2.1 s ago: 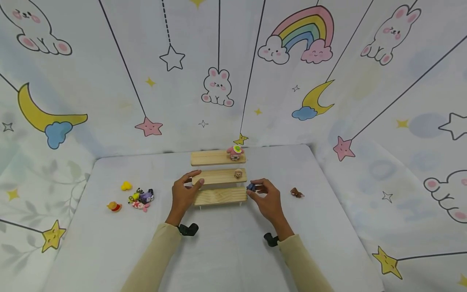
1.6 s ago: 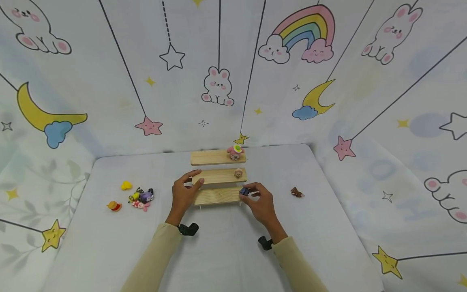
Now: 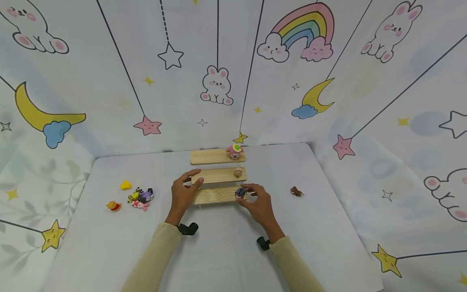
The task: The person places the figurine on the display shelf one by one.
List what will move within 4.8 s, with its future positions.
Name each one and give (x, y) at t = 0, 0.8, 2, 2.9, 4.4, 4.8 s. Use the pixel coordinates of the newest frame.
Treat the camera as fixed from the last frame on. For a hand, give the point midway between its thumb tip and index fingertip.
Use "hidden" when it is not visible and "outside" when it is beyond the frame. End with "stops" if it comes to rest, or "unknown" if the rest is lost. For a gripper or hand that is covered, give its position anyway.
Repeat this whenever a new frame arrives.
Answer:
right hand: (240, 193) (263, 186) (292, 186) (301, 191) (298, 191) (296, 190)

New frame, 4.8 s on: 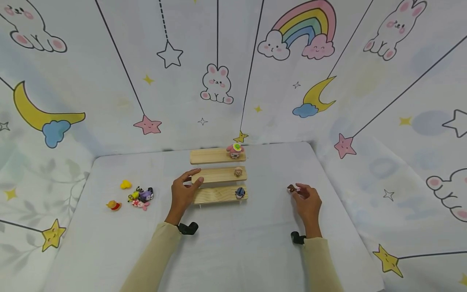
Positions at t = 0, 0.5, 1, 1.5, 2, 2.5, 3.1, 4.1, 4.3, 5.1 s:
brown animal figurine: (293, 189) (290, 190) (283, 193) (283, 194) (282, 193) (278, 189) (271, 181) (258, 167) (255, 165) (241, 155)
right hand: (297, 189) (293, 185) (286, 187) (284, 191) (282, 193) (279, 188) (272, 181) (259, 165) (256, 163) (241, 152)

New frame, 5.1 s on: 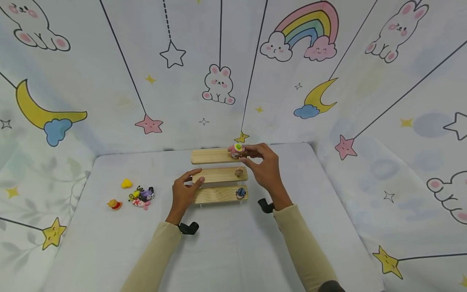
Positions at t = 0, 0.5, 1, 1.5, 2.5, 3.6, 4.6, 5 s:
brown animal figurine: (242, 155) (234, 151) (227, 148) (222, 149) (218, 153) stops
right hand: (243, 153) (233, 149) (225, 147) (221, 147) (216, 152) (223, 143) (245, 152) (242, 153)

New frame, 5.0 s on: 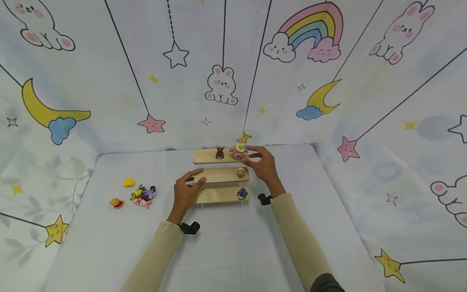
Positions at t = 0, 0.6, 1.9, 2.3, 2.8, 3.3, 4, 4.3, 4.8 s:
left hand: (206, 174) (205, 174) (167, 176) (150, 178) (129, 184) (117, 192) (116, 201) stops

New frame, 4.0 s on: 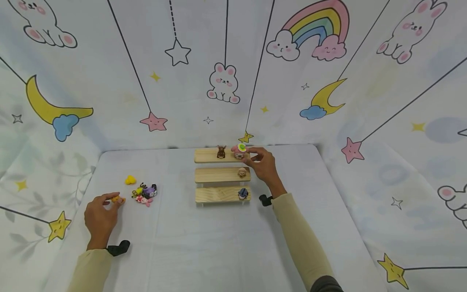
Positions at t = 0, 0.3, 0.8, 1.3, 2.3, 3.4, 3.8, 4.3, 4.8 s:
Winnie the Pooh figurine: (117, 200) (117, 200) (117, 199) (118, 199) (119, 192) (148, 171) (159, 167) (175, 163) (185, 157)
left hand: (118, 198) (116, 198) (115, 197) (116, 198) (119, 190) (148, 168) (161, 165) (177, 160) (187, 154)

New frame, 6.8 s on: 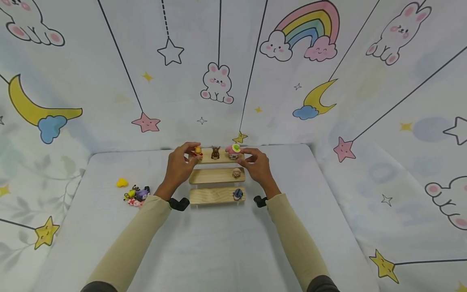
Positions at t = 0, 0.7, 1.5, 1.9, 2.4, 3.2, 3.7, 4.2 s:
yellow duck figurine: (122, 182) (122, 182) (122, 182) (122, 182) (122, 182) (122, 182) (125, 181) (133, 180)
left hand: (201, 150) (190, 153) (166, 158) (152, 161) (135, 166) (118, 176) (128, 177) (125, 174)

